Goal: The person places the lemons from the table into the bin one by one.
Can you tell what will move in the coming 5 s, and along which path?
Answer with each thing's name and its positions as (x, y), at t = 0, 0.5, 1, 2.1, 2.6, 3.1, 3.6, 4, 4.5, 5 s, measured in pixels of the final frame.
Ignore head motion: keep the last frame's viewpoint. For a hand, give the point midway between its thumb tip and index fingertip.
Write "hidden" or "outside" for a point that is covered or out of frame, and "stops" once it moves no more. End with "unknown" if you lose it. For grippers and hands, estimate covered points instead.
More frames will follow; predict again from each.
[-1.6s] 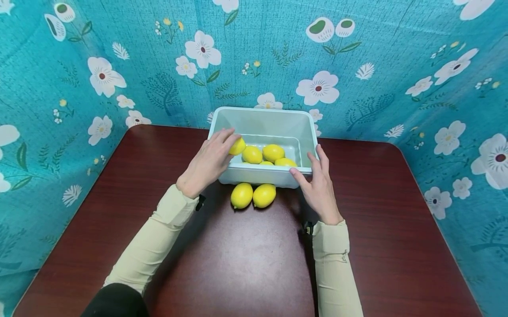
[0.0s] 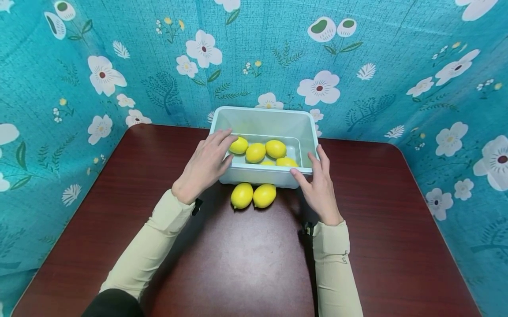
left hand: (239, 148) (239, 150) (240, 154) (242, 177) (248, 193) (251, 195) (252, 196) (252, 196) (250, 196) (246, 199)

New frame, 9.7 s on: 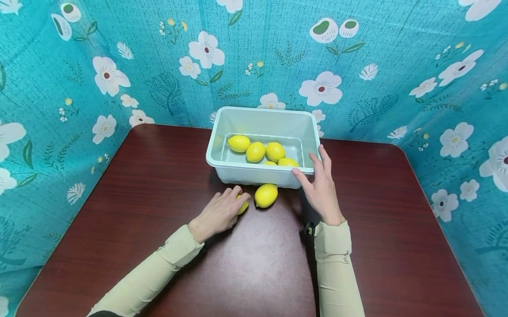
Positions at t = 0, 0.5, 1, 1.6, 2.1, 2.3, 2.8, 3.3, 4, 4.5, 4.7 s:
yellow lemon: (238, 203) (238, 203) (238, 203) (239, 202) (239, 201) (240, 201) (241, 200) (241, 199) (241, 197) (241, 194) (241, 193)
left hand: (244, 206) (242, 206) (242, 205) (243, 204) (243, 205) (244, 205) (246, 204) (247, 202) (249, 199) (251, 195) (251, 193)

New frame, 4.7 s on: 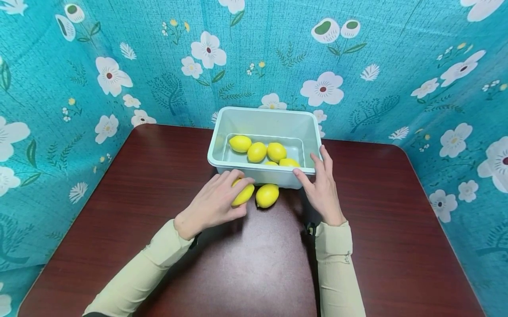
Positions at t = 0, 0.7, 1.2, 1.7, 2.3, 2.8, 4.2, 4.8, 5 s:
yellow lemon: (242, 193) (236, 182) (234, 180) (231, 172) (229, 170) (229, 168) (228, 155) (229, 148) (228, 145)
left hand: (252, 193) (246, 181) (244, 180) (242, 175) (241, 172) (239, 171) (236, 156) (235, 147) (235, 144)

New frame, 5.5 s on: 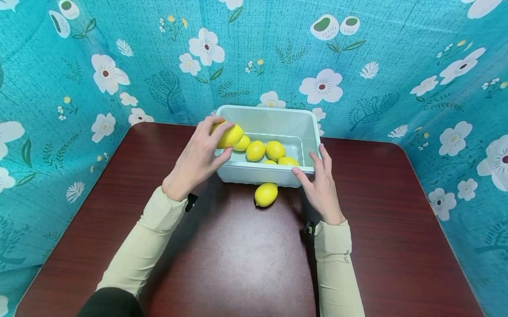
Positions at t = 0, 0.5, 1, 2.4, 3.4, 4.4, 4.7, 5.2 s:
yellow lemon: (228, 135) (232, 133) (235, 136) (238, 138) (236, 155) stops
left hand: (235, 137) (239, 135) (242, 138) (247, 140) (241, 140) (246, 150) (252, 160) (268, 188)

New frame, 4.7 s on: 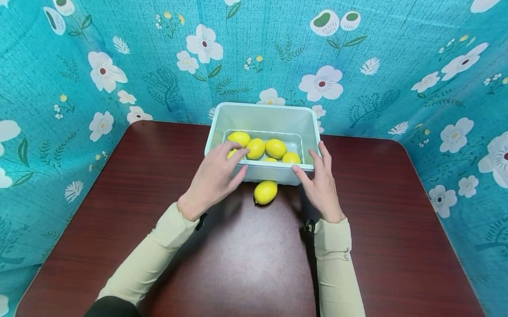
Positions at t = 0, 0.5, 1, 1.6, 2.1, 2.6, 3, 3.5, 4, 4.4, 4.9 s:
yellow lemon: (265, 192) (265, 192) (266, 192) (267, 191) (267, 191) (268, 192) (267, 196) (263, 204) (263, 209) stops
left hand: (251, 159) (267, 188) (272, 198) (275, 199) (275, 200) (276, 200) (275, 205) (271, 212) (269, 215) stops

